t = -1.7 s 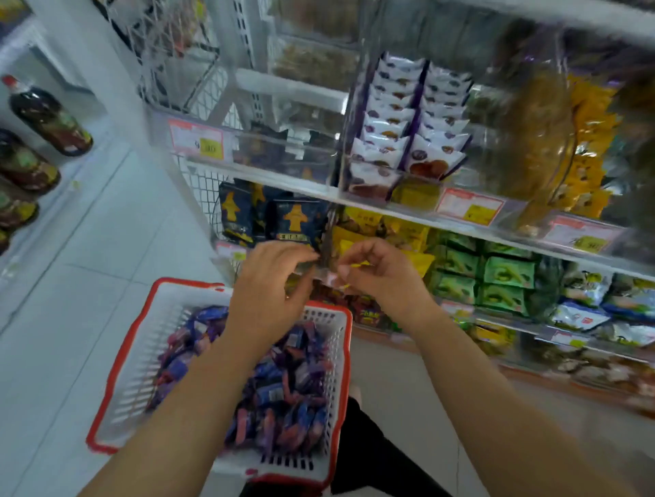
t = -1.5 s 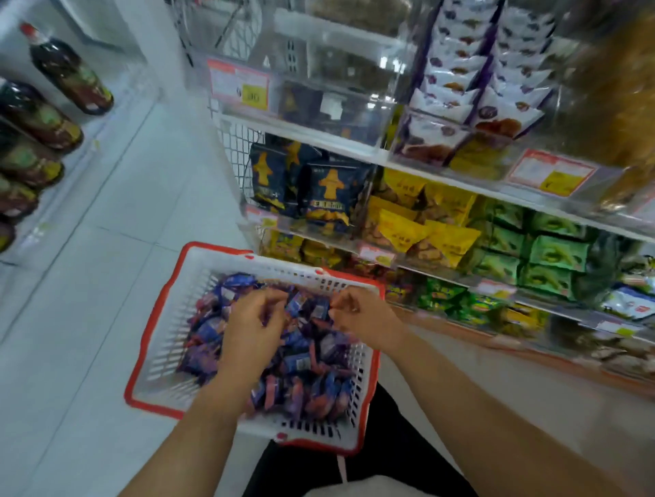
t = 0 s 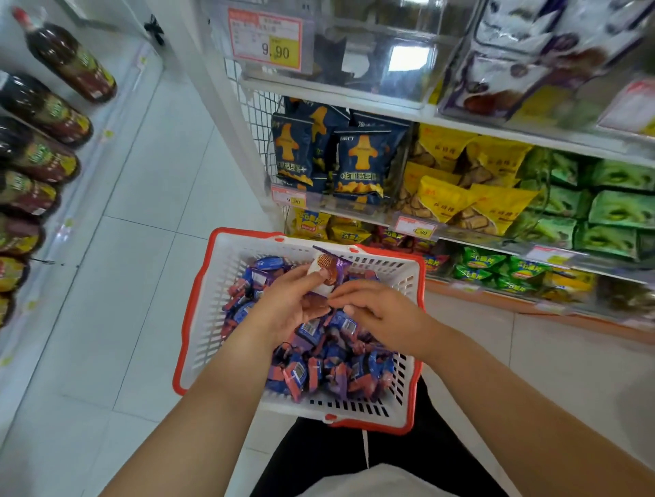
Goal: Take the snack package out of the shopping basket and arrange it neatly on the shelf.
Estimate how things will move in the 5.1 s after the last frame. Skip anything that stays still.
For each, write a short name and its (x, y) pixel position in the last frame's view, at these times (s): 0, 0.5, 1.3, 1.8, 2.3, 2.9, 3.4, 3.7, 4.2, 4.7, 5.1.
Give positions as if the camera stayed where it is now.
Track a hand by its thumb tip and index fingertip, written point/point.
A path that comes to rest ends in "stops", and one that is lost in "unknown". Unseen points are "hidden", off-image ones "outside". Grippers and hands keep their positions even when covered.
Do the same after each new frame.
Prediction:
white and purple snack packet: (327, 272) (424, 241) (593, 50) (608, 58) (581, 80) (551, 104) stops
white and purple snack packet: hidden hidden hidden hidden hidden hidden (285, 296) (285, 296) (291, 296) (316, 290) (362, 245)
left hand: (327, 271)/(332, 273) (424, 252)/(416, 222) (568, 112)/(547, 57) (620, 118)/(592, 57) (604, 120)/(592, 51) (313, 287)/(315, 278) (260, 328)/(258, 309) (263, 322)/(244, 300) (291, 310)/(283, 287) (328, 301)/(320, 270) (355, 263)/(341, 227)
right hand: (343, 305)/(326, 301) (438, 239)/(432, 215) (599, 71)/(613, 31) (588, 86)/(588, 66) outside (384, 296)/(374, 284) (344, 331)/(343, 326) (342, 333)/(342, 328) (333, 307)/(334, 304) (321, 295)/(321, 268) (364, 251)/(368, 232)

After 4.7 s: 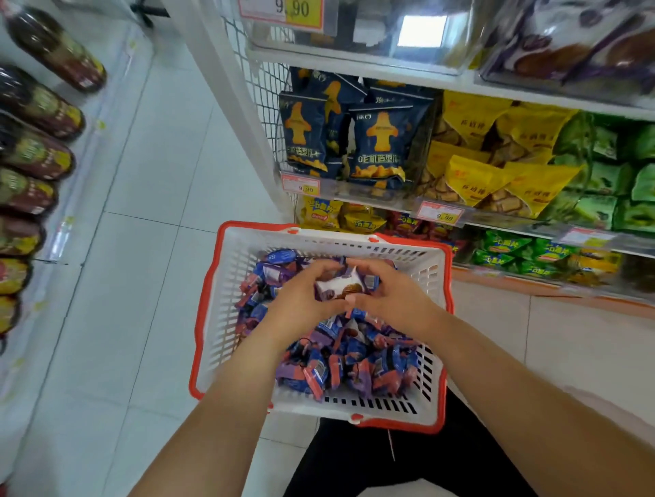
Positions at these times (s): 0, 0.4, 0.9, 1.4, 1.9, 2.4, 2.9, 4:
white and purple snack packet: (340, 286) (398, 238) outside outside outside outside outside outside
left hand: (352, 298)/(341, 264) (389, 258)/(373, 218) outside outside outside outside outside (481, 133)/(493, 105)
right hand: (346, 292)/(343, 262) (401, 245)/(405, 223) outside outside outside outside outside (536, 150)/(554, 123)

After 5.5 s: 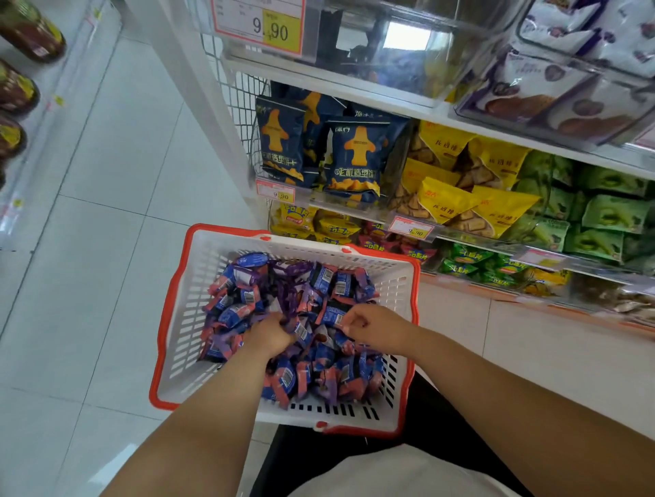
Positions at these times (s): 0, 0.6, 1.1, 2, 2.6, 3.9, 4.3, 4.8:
blue and pink cookie packet: (300, 330) (294, 328) (370, 256) (406, 210) (335, 153) outside outside outside
left hand: (299, 332)/(288, 326) (277, 318)/(274, 322) (345, 241)/(345, 247) (401, 234)/(400, 186) (317, 179)/(305, 116) outside outside outside
right hand: (342, 327)/(341, 326) (351, 325)/(351, 325) (387, 230)/(351, 268) (400, 229)/(384, 220) (343, 186)/(350, 156) outside outside outside

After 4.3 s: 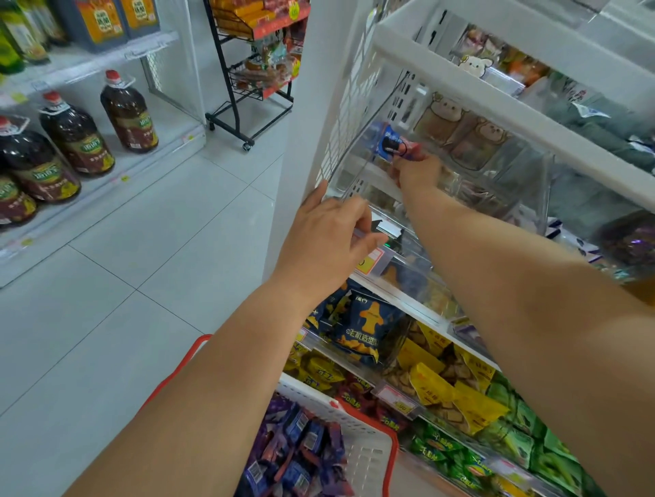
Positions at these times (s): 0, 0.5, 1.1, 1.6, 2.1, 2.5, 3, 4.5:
blue and pink cookie packet: hidden hidden hidden hidden (287, 438) (304, 415) (357, 317) (397, 153)
left hand: (385, 227)/(360, 225) (386, 228)/(362, 227) (293, 319)/(289, 312) (254, 476)/(268, 462) (275, 451)/(277, 437) (295, 406)/(305, 411) (327, 322)/(335, 294) (366, 253)/(366, 207)
right hand: (393, 162)/(404, 158) (404, 164)/(410, 171) (315, 350)/(322, 347) (284, 468)/(294, 461) (318, 465)/(319, 458) (293, 427)/(296, 402) (346, 334)/(358, 320) (385, 162)/(397, 162)

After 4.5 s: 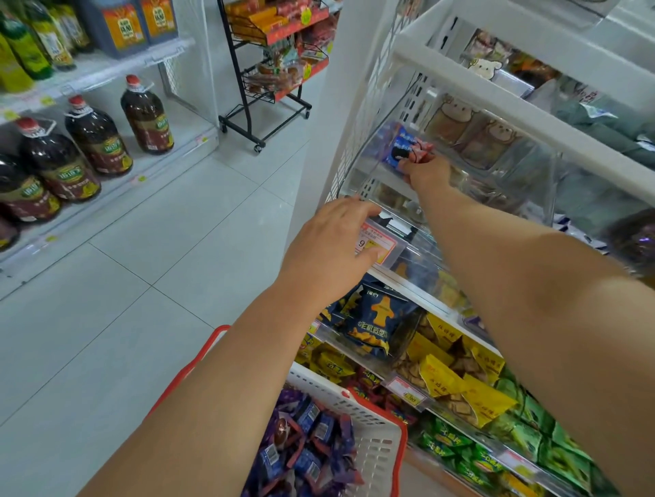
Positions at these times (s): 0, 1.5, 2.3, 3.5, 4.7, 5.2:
blue and pink cookie packet: hidden hidden (270, 451) (412, 167) (400, 169) (400, 169)
left hand: (381, 244)/(380, 201) (239, 493)/(240, 484) (268, 416)/(268, 424) (364, 252)/(376, 217) (352, 253)/(378, 218) (337, 297)/(349, 251)
right hand: (397, 162)/(408, 162) (280, 496)/(274, 496) (266, 460)/(269, 435) (418, 182)/(433, 182) (400, 185)/(413, 191) (363, 292)/(371, 280)

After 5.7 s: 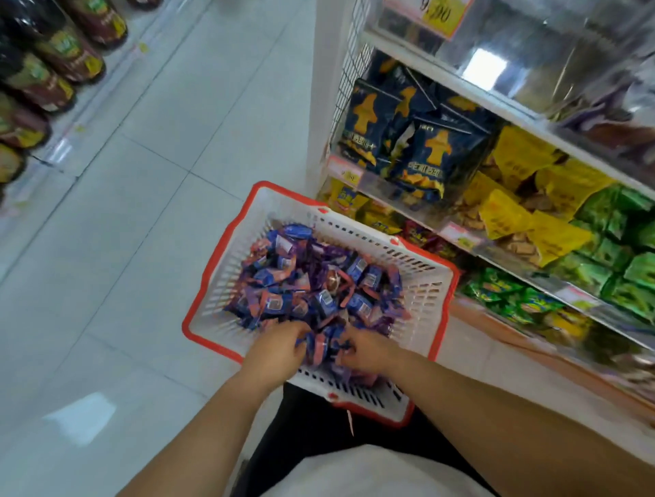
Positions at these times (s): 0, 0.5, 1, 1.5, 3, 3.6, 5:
blue and pink cookie packet: (310, 345) (308, 326) (368, 199) outside outside hidden outside
left hand: (303, 338)/(310, 324) (315, 328)/(314, 304) (360, 208)/(363, 190) outside (433, 62)/outside (313, 292)/(321, 282) (339, 271)/(335, 244)
right hand: (339, 360)/(342, 343) (357, 333)/(351, 336) (386, 211)/(385, 176) outside outside (353, 329)/(347, 320) (382, 283)/(363, 276)

